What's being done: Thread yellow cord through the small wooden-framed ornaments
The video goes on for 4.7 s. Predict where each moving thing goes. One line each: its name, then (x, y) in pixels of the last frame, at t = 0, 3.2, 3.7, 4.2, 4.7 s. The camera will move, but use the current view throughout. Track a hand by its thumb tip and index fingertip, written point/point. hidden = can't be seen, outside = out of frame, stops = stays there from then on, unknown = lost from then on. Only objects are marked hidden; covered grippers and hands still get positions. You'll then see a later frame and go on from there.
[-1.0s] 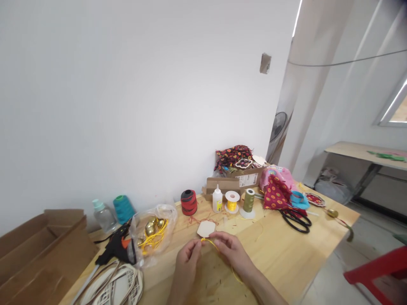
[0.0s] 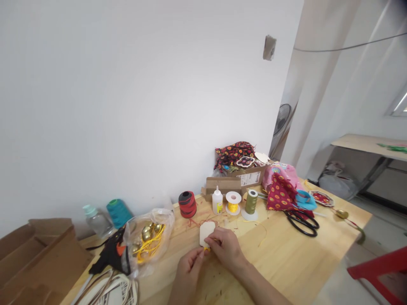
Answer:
right hand: (207, 239)/(208, 248) (243, 217)/(236, 219) (208, 250)/(202, 244) (210, 253)/(203, 254) (207, 249)/(207, 254)

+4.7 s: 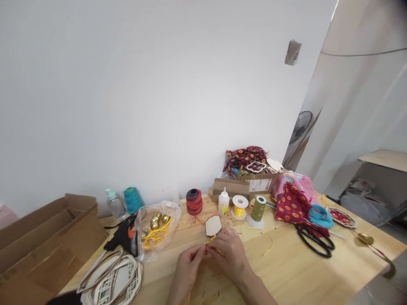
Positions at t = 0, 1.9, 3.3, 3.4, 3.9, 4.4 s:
small wooden-framed ornament: (213, 225) (212, 240) (211, 240) (212, 240) (210, 236) (206, 233)
length of yellow cord: (211, 240) (211, 257) (218, 255) (218, 254) (214, 232) (205, 242)
left hand: (208, 245)/(214, 246) (210, 246)/(207, 240) (209, 256)/(210, 270) (209, 259)/(212, 269) (205, 247)/(208, 249) (202, 242)/(205, 241)

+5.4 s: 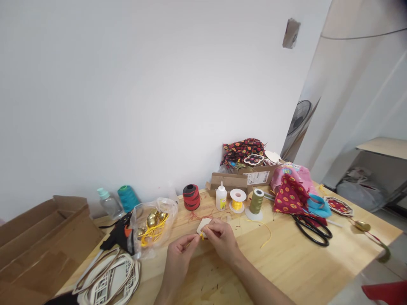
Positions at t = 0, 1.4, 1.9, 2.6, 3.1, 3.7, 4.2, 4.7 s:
length of yellow cord: (203, 234) (204, 235) (206, 231) (208, 231) (210, 228) (206, 235) (206, 232) (207, 230)
left hand: (199, 238)/(201, 233) (201, 236)/(203, 237) (201, 238)/(200, 242) (203, 239)/(202, 240) (206, 240)/(206, 240) (203, 237)/(203, 240) (204, 236)/(205, 238) (204, 238)/(204, 237)
right hand: (205, 227)/(204, 241) (207, 225)/(204, 233) (204, 231)/(203, 237) (205, 236)/(202, 241) (204, 234)/(204, 239) (204, 233)/(208, 240) (204, 232)/(208, 239) (203, 232)/(204, 237)

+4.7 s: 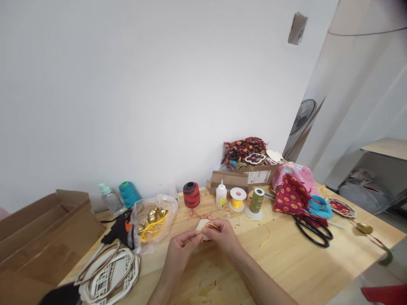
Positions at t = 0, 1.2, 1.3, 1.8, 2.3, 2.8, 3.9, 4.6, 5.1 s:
small wooden-framed ornament: (203, 227) (204, 223) (204, 222) (207, 224) (206, 224) (204, 228) (210, 219) stops
length of yellow cord: (206, 227) (205, 231) (206, 230) (204, 235) (197, 238) (197, 238) (204, 235) (207, 230) (207, 231)
left hand: (203, 236)/(203, 234) (198, 231)/(199, 234) (199, 232)/(199, 235) (200, 237)/(200, 237) (195, 236)/(194, 246) (192, 237)/(187, 247) (203, 235)/(203, 249) (203, 234)/(208, 238) unknown
right hand: (203, 229)/(204, 234) (199, 234)/(194, 241) (200, 235)/(197, 240) (206, 237)/(204, 240) (203, 237)/(202, 239) (202, 236)/(202, 240) (209, 236)/(208, 242) (203, 235)/(201, 238) (205, 225)/(205, 233)

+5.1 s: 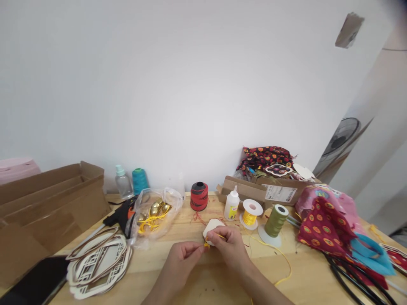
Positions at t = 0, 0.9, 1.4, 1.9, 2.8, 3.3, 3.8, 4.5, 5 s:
length of yellow cord: (210, 241) (205, 244) (204, 246) (206, 246) (207, 242) (201, 240) (202, 240) (228, 286) (222, 262)
right hand: (208, 232)/(207, 243) (206, 234)/(206, 245) (204, 236)/(202, 248) (208, 233)/(210, 251) (213, 244)/(202, 241) (206, 247)/(196, 241) (206, 242)/(203, 244) (203, 244)/(198, 248) (252, 232)/(256, 281)

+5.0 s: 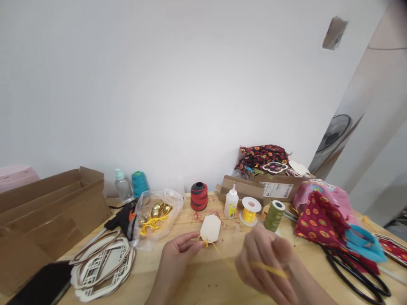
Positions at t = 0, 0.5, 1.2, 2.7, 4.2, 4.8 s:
small wooden-framed ornament: (210, 229) (212, 227) (209, 230) (207, 235) (209, 244) (212, 235)
length of yellow cord: (223, 257) (206, 243) (206, 243) (222, 233) (222, 239) (208, 226)
left hand: (202, 241)/(200, 234) (204, 245)/(204, 240) (207, 246)/(209, 240) (200, 235)/(200, 246) (205, 250)/(202, 258) (206, 245)/(206, 245)
right hand: (250, 226)/(256, 272) (207, 244)/(209, 257) (214, 228)/(213, 240) (221, 217)/(218, 229) (219, 218)/(215, 230) (216, 219)/(213, 219)

